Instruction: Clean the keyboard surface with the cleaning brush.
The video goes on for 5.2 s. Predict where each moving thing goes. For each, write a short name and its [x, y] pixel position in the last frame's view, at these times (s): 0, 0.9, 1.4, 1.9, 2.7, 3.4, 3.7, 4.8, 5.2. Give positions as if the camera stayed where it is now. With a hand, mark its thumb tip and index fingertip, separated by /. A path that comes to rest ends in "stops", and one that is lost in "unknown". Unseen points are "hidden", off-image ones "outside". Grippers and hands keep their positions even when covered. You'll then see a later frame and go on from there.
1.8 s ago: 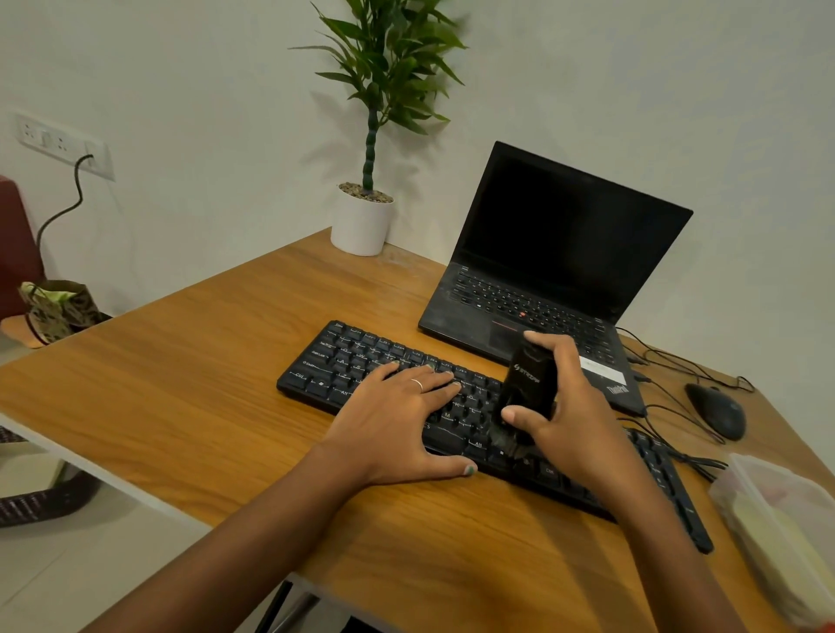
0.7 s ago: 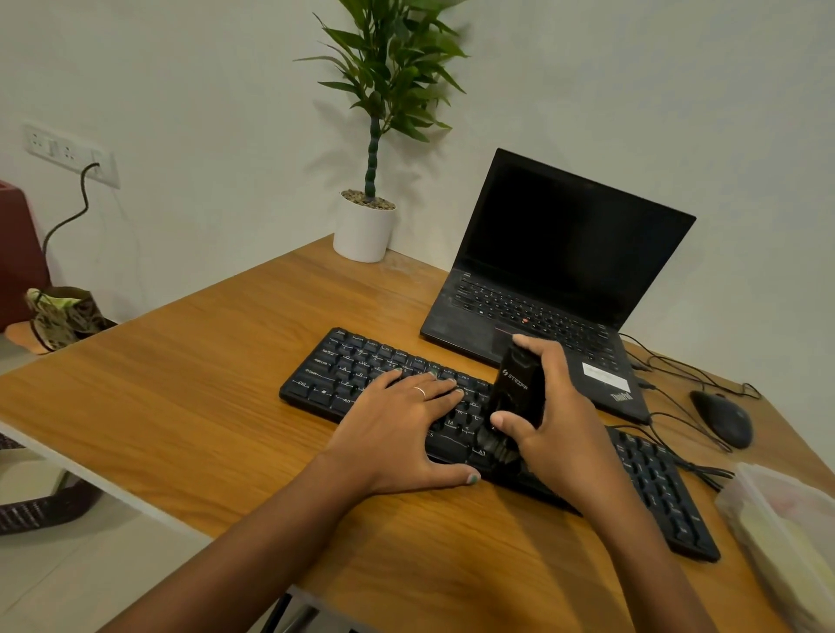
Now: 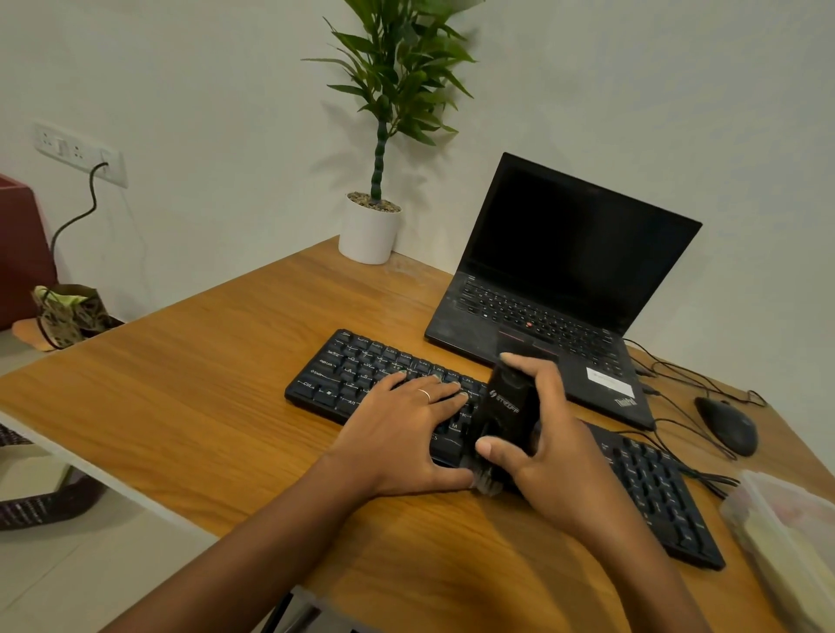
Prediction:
black cleaning brush: [504, 420] [502, 421] [513, 409] [516, 415] [524, 365] [516, 356] [510, 354] [495, 350] [546, 364]
right hand: [480, 436]/[507, 348] [474, 442]/[497, 349] [485, 419]/[522, 336] [489, 432]/[518, 347] [503, 376]/[535, 309] [498, 369]/[520, 302] [495, 374]/[505, 305] [484, 369]/[491, 302] [531, 386]/[543, 316]

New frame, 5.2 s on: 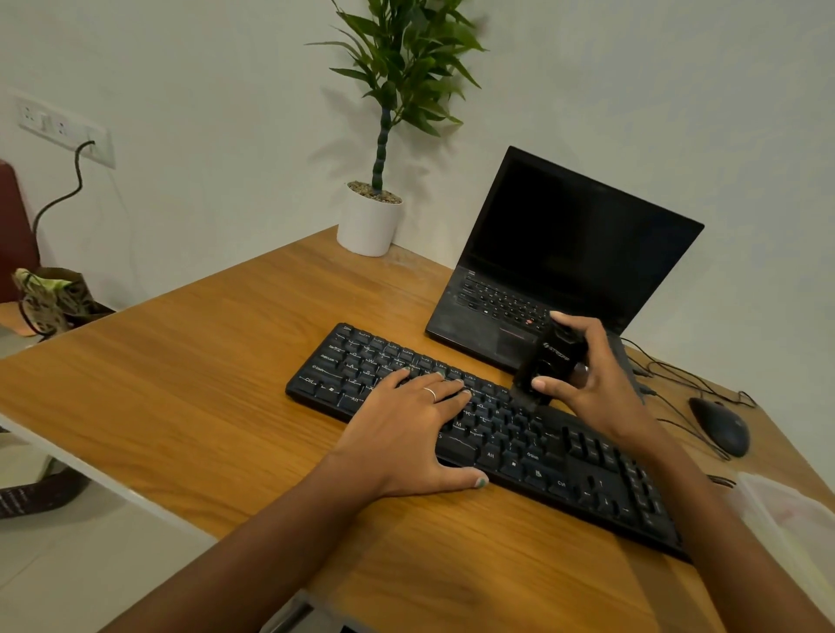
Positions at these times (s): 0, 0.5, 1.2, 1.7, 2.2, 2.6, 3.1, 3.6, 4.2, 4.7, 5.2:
black cleaning brush: [551, 364] [524, 372] [520, 356] [512, 357] [518, 368] [518, 390] [523, 393] [534, 385] [527, 383] [508, 377] [508, 380]
left hand: [491, 469]/[478, 375] [493, 471]/[478, 374] [494, 468]/[478, 373] [492, 468]/[475, 375] [491, 468]/[475, 373] [491, 468]/[475, 376] [478, 438]/[478, 340] [447, 465]/[474, 360] stops
right hand: [535, 385]/[549, 316] [499, 381]/[532, 315] [496, 364]/[540, 309] [486, 365]/[528, 310] [488, 377]/[536, 320] [490, 401]/[534, 335] [492, 396]/[550, 334] [498, 390]/[549, 343] [519, 378]/[511, 349] [473, 396]/[502, 350] [475, 383]/[504, 348]

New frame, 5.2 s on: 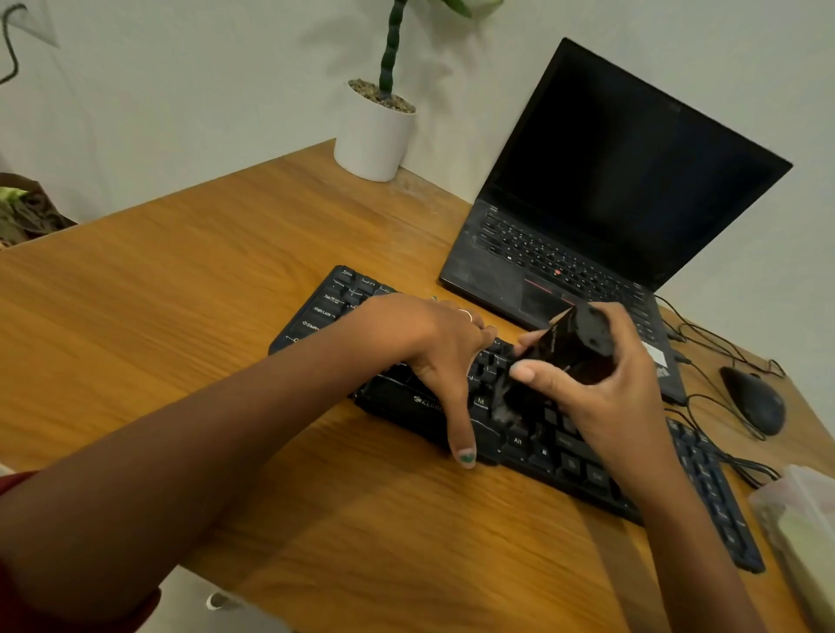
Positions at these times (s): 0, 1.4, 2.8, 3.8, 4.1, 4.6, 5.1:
black cleaning brush: [558, 364] [564, 354] [545, 331] [534, 301] [538, 309] [531, 298] [549, 304]
left hand: [466, 449]/[499, 326] [467, 444]/[501, 320] [470, 449]/[503, 329] [472, 442]/[479, 312] stops
right hand: [518, 369]/[551, 317] [520, 371]/[557, 323] [505, 334]/[532, 298] [488, 298]/[528, 274] [497, 301]/[531, 278] [484, 299]/[522, 268] [507, 293]/[547, 269]

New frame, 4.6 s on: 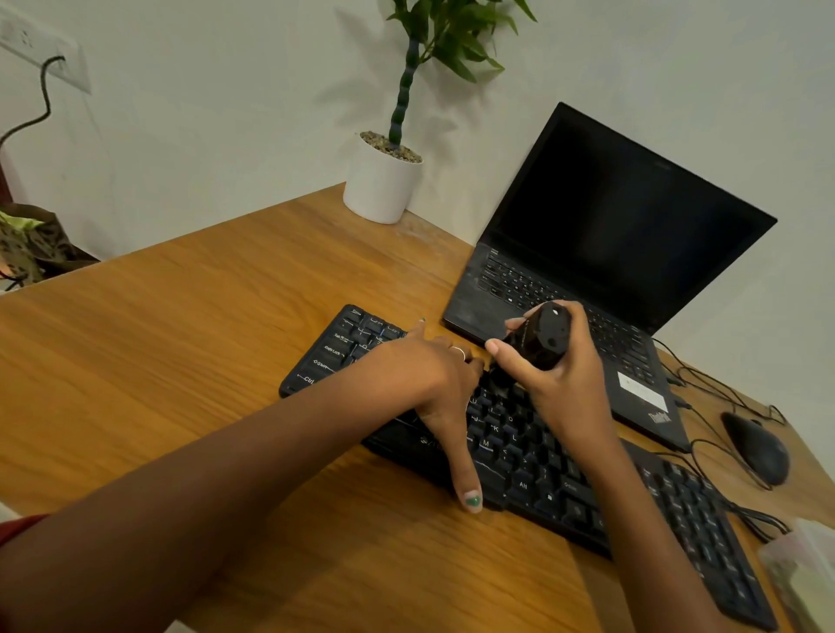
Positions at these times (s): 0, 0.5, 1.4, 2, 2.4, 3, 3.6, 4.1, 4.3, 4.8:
black cleaning brush: [532, 343] [550, 349] [547, 352] [536, 361] [537, 360] [535, 366] [544, 376] [537, 357] [533, 384] [543, 363]
right hand: [487, 344]/[524, 314] [510, 338]/[548, 315] [515, 333]/[547, 321] [497, 342]/[532, 325] [495, 343]/[533, 323] [491, 356]/[527, 329] [504, 350]/[543, 323] [486, 354]/[527, 332] [500, 375]/[520, 343] [489, 356]/[533, 333]

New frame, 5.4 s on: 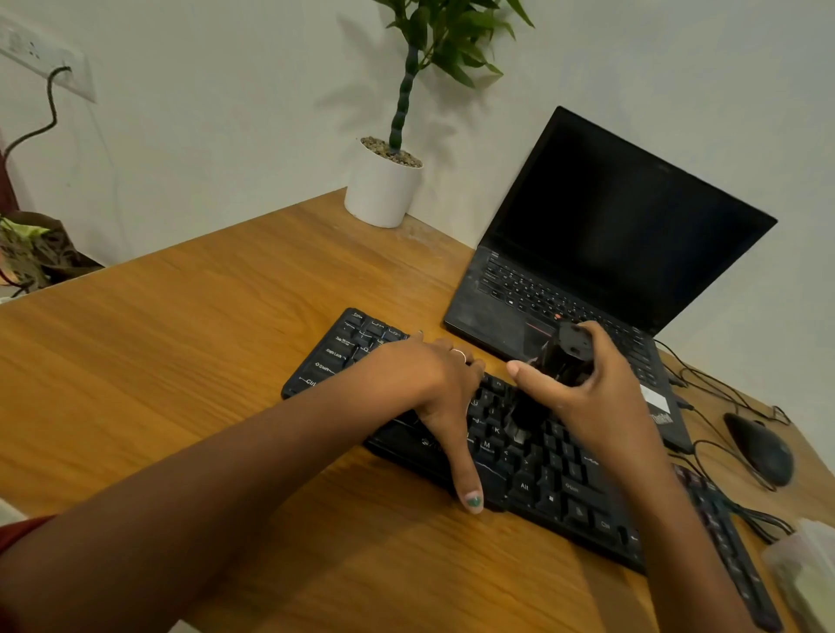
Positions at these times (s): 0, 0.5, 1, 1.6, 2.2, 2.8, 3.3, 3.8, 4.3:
black cleaning brush: [552, 375] [536, 408] [545, 383] [530, 381] [524, 392] [529, 387] [544, 390] [547, 367] [551, 364]
right hand: [505, 365]/[546, 340] [498, 413]/[506, 371] [496, 388]/[528, 354] [482, 382]/[513, 352] [491, 386]/[507, 355] [488, 388]/[511, 352] [515, 390]/[524, 348] [501, 362]/[539, 337] [505, 352]/[549, 325]

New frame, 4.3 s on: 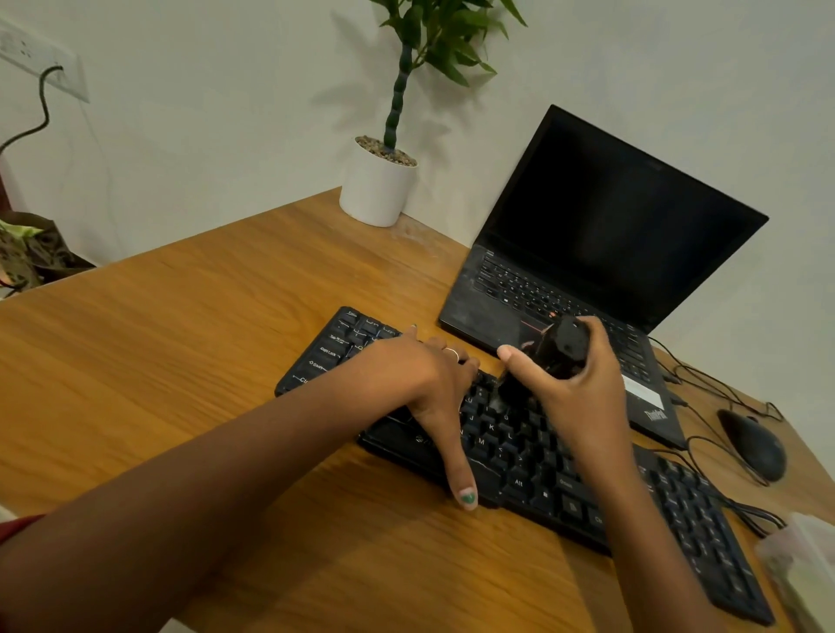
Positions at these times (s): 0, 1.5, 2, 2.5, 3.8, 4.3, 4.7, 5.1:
black cleaning brush: [544, 360] [528, 353] [534, 358] [533, 356] [543, 374] [515, 393] [512, 407] [524, 411]
right hand: [499, 349]/[542, 322] [491, 337]/[524, 319] [498, 340]/[538, 321] [491, 348]/[529, 330] [498, 365]/[540, 339] [469, 406]/[491, 358] [477, 447]/[485, 383] [496, 447]/[499, 382]

